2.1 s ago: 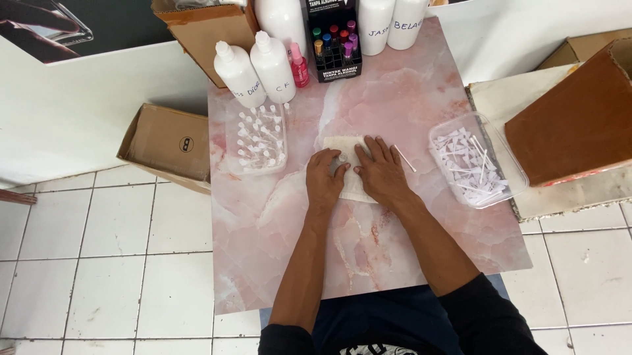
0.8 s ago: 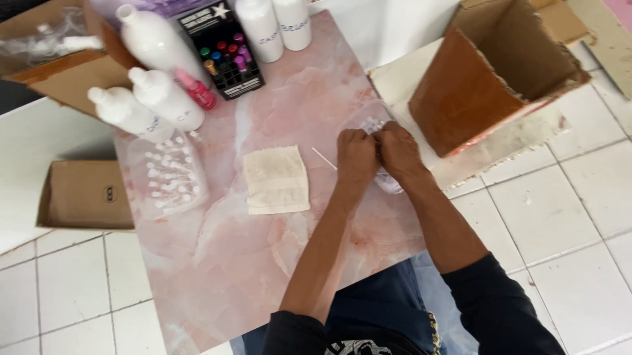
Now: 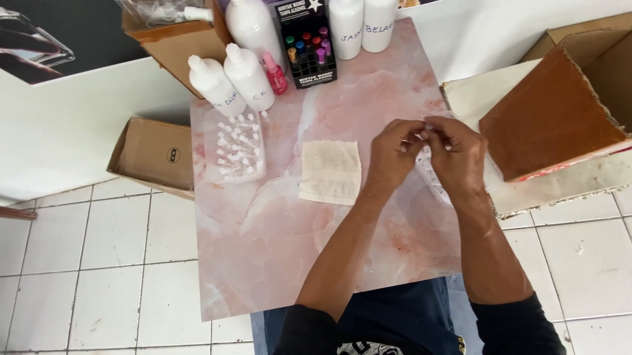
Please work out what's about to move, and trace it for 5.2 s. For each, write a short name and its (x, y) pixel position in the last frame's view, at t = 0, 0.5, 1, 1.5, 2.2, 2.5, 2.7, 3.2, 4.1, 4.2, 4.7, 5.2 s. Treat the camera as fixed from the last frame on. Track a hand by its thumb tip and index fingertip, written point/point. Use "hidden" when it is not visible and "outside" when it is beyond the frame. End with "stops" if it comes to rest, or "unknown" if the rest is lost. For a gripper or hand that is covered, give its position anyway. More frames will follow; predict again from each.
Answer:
small clear glass vial: (316, 160) (316, 160) (316, 160) (318, 165) (313, 167) (317, 167) (316, 166) (316, 166) (317, 167) (317, 167) (318, 165) (267, 156)
small white plastic stopper: (424, 135) (321, 145) (317, 151) (318, 154) (309, 161) (312, 161) (310, 160) (309, 160) (310, 162) (309, 162) (308, 163) (260, 153)
left hand: (424, 142)/(424, 123) (327, 146)/(321, 133) (316, 168)/(304, 154) (320, 168)/(313, 158) (319, 170)/(313, 159) (322, 169)/(314, 161) (322, 169)/(314, 162) (322, 169)/(315, 159) (321, 168)/(314, 163) (321, 168)/(313, 163) (320, 168)/(314, 160) (277, 161)/(266, 150)
right hand: (426, 129)/(426, 119) (322, 143)/(316, 138) (319, 149)/(317, 144) (319, 152)/(320, 149) (312, 162)/(309, 160) (313, 160)/(311, 160) (313, 160)/(311, 162) (317, 160)/(309, 159) (312, 161)/(309, 160) (314, 160)/(309, 161) (311, 161)/(307, 162) (258, 153)/(252, 151)

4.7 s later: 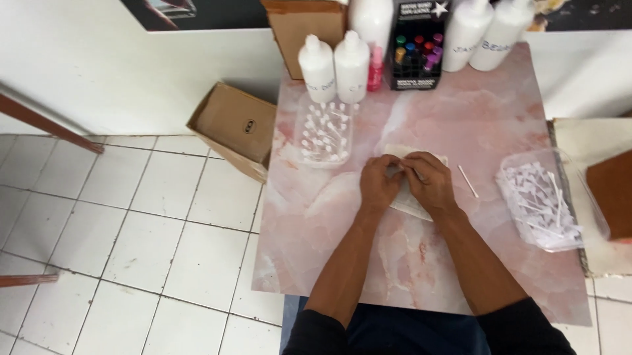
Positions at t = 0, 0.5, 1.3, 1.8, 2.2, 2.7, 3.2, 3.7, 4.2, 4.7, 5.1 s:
small clear glass vial: (399, 169) (363, 147) hidden hidden hidden hidden hidden hidden hidden hidden hidden
small white plastic stopper: (401, 164) (364, 142) hidden hidden hidden hidden hidden hidden hidden hidden hidden
left hand: (403, 172)/(399, 163) (373, 154)/(368, 140) (313, 161)/(305, 146) (306, 163)/(293, 144) (304, 166)/(294, 144) (343, 151)/(347, 137) outside outside outside outside outside
right hand: (404, 163)/(402, 162) (366, 142)/(363, 138) (311, 150)/(304, 151) (299, 154)/(290, 155) (298, 157)/(288, 151) (357, 151)/(355, 145) outside outside outside outside outside

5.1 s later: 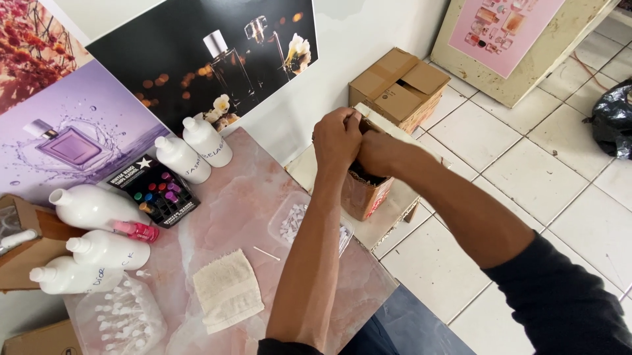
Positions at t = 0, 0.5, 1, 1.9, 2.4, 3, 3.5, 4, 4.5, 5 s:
cream cloth: (228, 291) (228, 291) (228, 291) (228, 291) (228, 291) (228, 291) (221, 303) (214, 302) (210, 305) (215, 303)
small clear glass vial: hidden (359, 130) (316, 142) (191, 301) (181, 327) (192, 313) (189, 310) (188, 299) (180, 304) (181, 303)
left hand: (355, 116)/(357, 118) (352, 119)/(357, 112) (328, 153)/(315, 130) (206, 290)/(193, 290) (190, 322)/(177, 323) (200, 310)/(187, 306) (194, 312)/(183, 304) (192, 305)/(183, 293) (185, 305)/(175, 299) (185, 302)/(174, 295)
right hand: (358, 160)/(364, 165) (367, 135)/(358, 128) (323, 142)/(318, 130) (189, 293)/(182, 294) (182, 322)/(173, 325) (222, 283)/(222, 271) (212, 291)/(217, 289) (192, 297)/(189, 287) (192, 294)/(192, 296) (199, 286)/(195, 281)

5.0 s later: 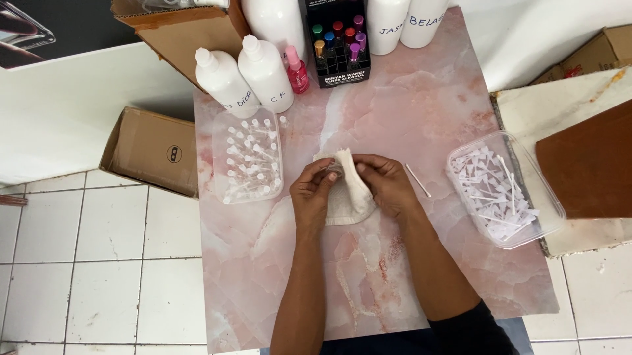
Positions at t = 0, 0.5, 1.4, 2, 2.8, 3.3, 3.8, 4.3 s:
left hand: (337, 172)/(330, 159) (343, 172)/(339, 155) (345, 173)/(332, 155) (346, 173)/(336, 157) (343, 180)/(346, 168) (339, 179)/(330, 161) (336, 182)/(332, 169) (348, 181)/(338, 164)
right hand: (356, 166)/(351, 156) (352, 164)/(348, 162) (344, 171)/(345, 166) (365, 156)/(358, 155) (350, 176)/(350, 171) (354, 171)/(353, 173) (363, 172)/(356, 167) (351, 178)/(353, 176)

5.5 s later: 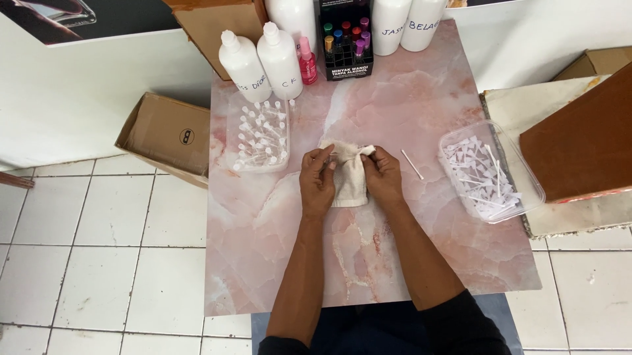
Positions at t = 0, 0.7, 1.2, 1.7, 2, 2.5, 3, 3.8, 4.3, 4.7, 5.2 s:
cream cloth: (349, 176) (345, 180) (349, 174) (343, 179) (346, 178) (340, 183) (344, 176) (371, 167) (351, 170) (367, 165) (355, 167)
small clear glass vial: (334, 160) (338, 163) (340, 164) (330, 168) (333, 170) hidden hidden (330, 149) (325, 141) (326, 146) (336, 151)
left hand: (331, 162)/(330, 145) (347, 167)/(346, 160) (342, 168)/(340, 154) (334, 171)/(330, 158) (335, 174)/(332, 161) (339, 176)/(338, 166) (338, 175)/(341, 164) (337, 153)/(331, 140) (329, 144)/(324, 133) (330, 150)/(324, 140) (341, 152)/(334, 142)
right hand: (363, 155)/(356, 153) (343, 163)/(347, 158) (364, 154)/(355, 153) (346, 162)/(351, 162) (359, 153)/(356, 158) (339, 172)/(340, 163) (353, 157)/(347, 161) (408, 160)/(384, 144) (348, 156)/(347, 163) (390, 135)/(382, 143) (362, 148)/(353, 140)

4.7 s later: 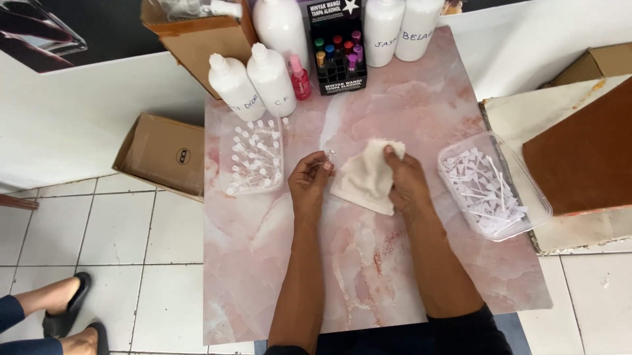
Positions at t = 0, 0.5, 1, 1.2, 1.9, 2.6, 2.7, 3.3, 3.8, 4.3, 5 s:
cream cloth: (368, 177) (356, 179) (354, 183) (357, 185) (354, 184) (355, 181) (352, 181) (351, 172) (357, 175) (351, 183) (345, 183)
small clear glass vial: (325, 160) (335, 164) (340, 164) (344, 167) (345, 166) (345, 164) (341, 164) (337, 168) (341, 166) (342, 177) (337, 167)
left hand: (330, 163)/(323, 153) (340, 166)/(334, 156) (345, 166)/(339, 156) (351, 170)/(345, 160) (351, 170)/(343, 161) (351, 170)/(343, 153) (347, 168)/(336, 154) (340, 170)/(337, 161) (339, 168)/(337, 163) (348, 174)/(347, 169) (337, 169)/(333, 163)
right hand: (390, 146)/(383, 153) (362, 160)/(353, 152) (356, 155)/(352, 151) (355, 157)/(352, 154) (352, 159)/(357, 149) (352, 162)/(348, 166) (351, 165)/(346, 167) (364, 163)/(358, 153) (359, 178)/(361, 160) (356, 168)/(350, 169) (343, 182)/(350, 172)

